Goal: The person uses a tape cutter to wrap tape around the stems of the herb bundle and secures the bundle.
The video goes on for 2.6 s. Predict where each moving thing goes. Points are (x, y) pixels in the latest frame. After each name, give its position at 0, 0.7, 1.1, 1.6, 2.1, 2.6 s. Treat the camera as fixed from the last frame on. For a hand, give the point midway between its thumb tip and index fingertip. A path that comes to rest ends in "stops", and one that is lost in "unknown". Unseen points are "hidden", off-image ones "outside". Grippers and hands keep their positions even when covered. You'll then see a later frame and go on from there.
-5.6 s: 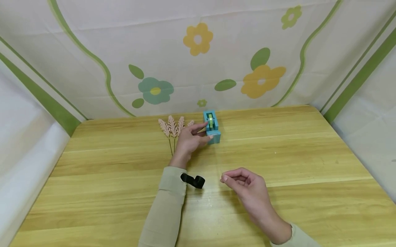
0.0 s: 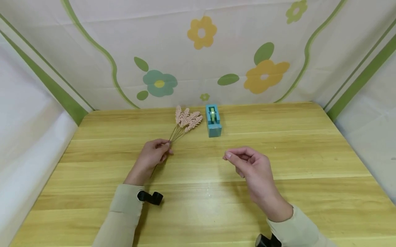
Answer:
bundle of pink herb sprigs: (178, 134) (178, 136) (175, 135) (169, 138) (158, 150) hidden
strip of clear tape: (220, 140) (222, 136) (221, 134) (222, 127) (222, 126) hidden
left hand: (169, 144) (167, 148) (162, 150) (150, 156) (133, 163) unknown
right hand: (227, 155) (230, 148) (228, 144) (227, 132) (227, 129) unknown

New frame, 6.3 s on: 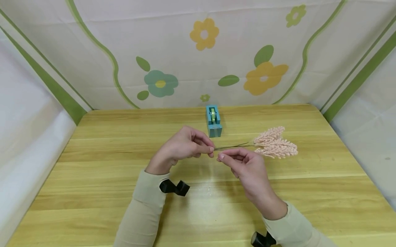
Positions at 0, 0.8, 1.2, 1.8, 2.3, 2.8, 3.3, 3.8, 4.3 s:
right hand: (220, 156) (220, 156) (222, 157) (222, 155) (221, 155) (221, 153) (223, 163) (236, 139) unknown

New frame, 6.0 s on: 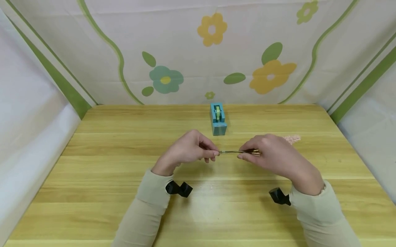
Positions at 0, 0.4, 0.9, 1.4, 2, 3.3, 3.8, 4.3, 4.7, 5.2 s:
bundle of pink herb sprigs: (249, 152) (250, 151) (249, 150) (248, 149) (247, 146) (248, 144) (248, 143) (247, 142) (248, 141) (248, 139)
left hand: (219, 156) (220, 157) (219, 154) (218, 154) (218, 152) (216, 149) (215, 150) (215, 148) (217, 147) (217, 144)
right hand: (241, 158) (244, 157) (240, 155) (239, 154) (238, 151) (238, 149) (238, 148) (236, 147) (237, 145) (238, 140)

